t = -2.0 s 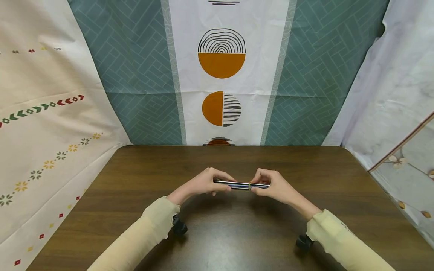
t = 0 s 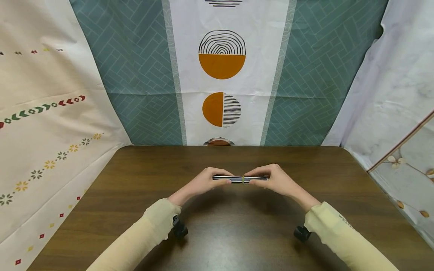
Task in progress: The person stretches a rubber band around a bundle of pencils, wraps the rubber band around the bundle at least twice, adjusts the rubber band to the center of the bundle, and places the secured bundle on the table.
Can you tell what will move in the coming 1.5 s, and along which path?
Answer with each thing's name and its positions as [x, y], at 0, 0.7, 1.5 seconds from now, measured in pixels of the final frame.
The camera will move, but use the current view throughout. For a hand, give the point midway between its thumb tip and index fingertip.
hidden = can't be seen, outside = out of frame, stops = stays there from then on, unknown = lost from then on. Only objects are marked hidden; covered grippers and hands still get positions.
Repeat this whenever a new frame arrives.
left hand: [231, 181] [222, 171] [222, 173]
right hand: [246, 180] [257, 172] [258, 171]

